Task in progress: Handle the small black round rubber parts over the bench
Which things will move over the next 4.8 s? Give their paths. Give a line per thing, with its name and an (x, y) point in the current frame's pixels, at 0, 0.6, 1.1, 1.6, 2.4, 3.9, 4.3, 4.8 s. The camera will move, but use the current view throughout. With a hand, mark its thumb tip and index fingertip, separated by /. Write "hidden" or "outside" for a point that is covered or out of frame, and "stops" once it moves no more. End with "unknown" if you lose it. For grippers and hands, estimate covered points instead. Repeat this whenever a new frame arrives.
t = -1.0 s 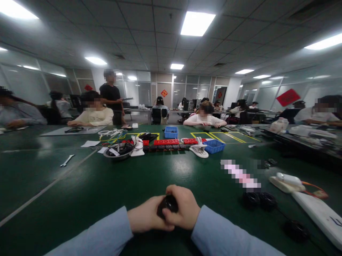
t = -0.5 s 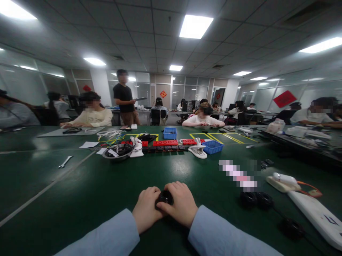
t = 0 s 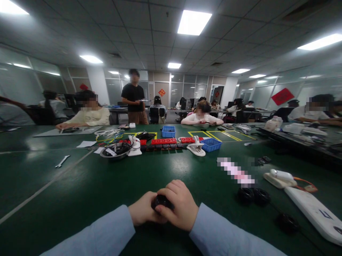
black round rubber part: (161, 203) (163, 197) (163, 199) (155, 211) (159, 203) (164, 203) stops
left hand: (166, 224)/(169, 211) (167, 211)/(164, 202) (164, 210)/(164, 198) (160, 231)/(168, 208) (164, 214)/(167, 200) (164, 216)/(167, 197) (164, 215)/(168, 199) (164, 214)/(168, 199)
right hand: (157, 207)/(157, 197) (159, 199)/(164, 184) (159, 203)/(163, 191) (157, 225)/(157, 226) (163, 197)/(169, 209) (166, 186)/(170, 193) (158, 204)/(163, 191) (160, 205)/(161, 197)

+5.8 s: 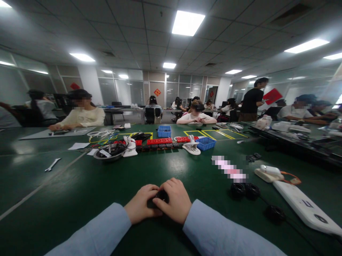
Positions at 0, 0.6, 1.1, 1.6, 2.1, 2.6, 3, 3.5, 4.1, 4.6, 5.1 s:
black round rubber part: (159, 198) (156, 202) (156, 202) (159, 199) (154, 204) (153, 204) (154, 204) (158, 200) (155, 204) (156, 201) (158, 198)
right hand: (155, 200)/(160, 193) (162, 203)/(153, 201) (165, 199)/(156, 198) (154, 201)/(159, 193) (159, 203)/(153, 200) (161, 211)/(155, 216) (163, 214)/(155, 217) (154, 207)/(160, 195) (163, 208)/(152, 206) (163, 203)/(156, 197) (153, 205)/(160, 194)

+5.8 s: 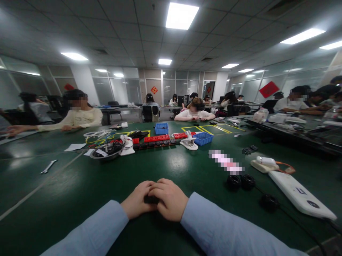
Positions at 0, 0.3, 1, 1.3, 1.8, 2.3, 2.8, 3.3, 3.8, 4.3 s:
black round rubber part: (152, 199) (151, 200) (156, 194) (155, 195) (151, 199) (156, 193) (155, 194) (153, 197) (151, 199) (155, 194)
right hand: (159, 203)/(148, 199) (159, 201)/(145, 198) (151, 200)/(158, 189) (154, 200)/(155, 190) (159, 202)/(150, 203) (151, 198)/(157, 182) (151, 199)/(156, 189) (158, 200)/(150, 194) (162, 200)/(149, 202) (150, 198)/(157, 189)

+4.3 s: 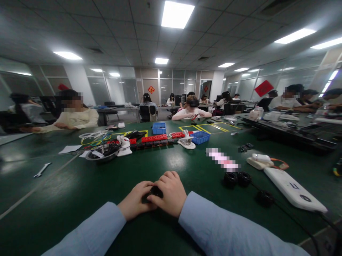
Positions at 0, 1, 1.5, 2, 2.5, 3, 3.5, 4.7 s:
right hand: (147, 199)/(154, 190) (155, 199)/(146, 195) (154, 202)/(151, 210) (147, 201)/(154, 187) (150, 200)/(154, 189) (155, 199)/(151, 193) (155, 199)/(150, 206) (149, 201)/(153, 188)

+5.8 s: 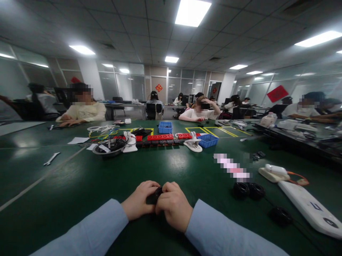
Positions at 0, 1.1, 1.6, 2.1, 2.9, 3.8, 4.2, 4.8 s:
right hand: (160, 203)/(157, 215) (158, 203)/(154, 189) (165, 206)/(152, 209) (152, 207)/(160, 186) (160, 207)/(153, 196) (154, 203)/(160, 189) (157, 203)/(156, 191) (166, 205)/(151, 201)

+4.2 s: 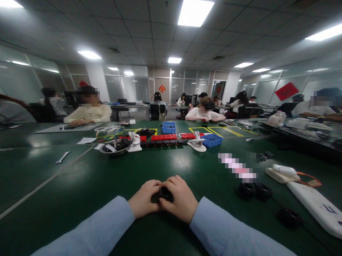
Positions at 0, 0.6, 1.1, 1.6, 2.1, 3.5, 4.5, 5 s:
black round rubber part: (163, 195) (160, 198) (161, 196) (162, 194) (163, 196) (168, 192) (171, 203) (169, 200)
left hand: (162, 206)/(167, 194) (165, 208)/(167, 195) (165, 208)/(168, 192) (163, 206)/(168, 195) (163, 206)/(167, 194) (170, 200)/(167, 188) (163, 210)/(178, 198) (168, 208)/(169, 194)
right hand: (162, 200)/(160, 189) (170, 202)/(156, 199) (167, 198)/(159, 191) (159, 200)/(166, 190) (163, 203)/(159, 190) (165, 211)/(164, 195) (171, 220)/(166, 201) (167, 219)/(168, 201)

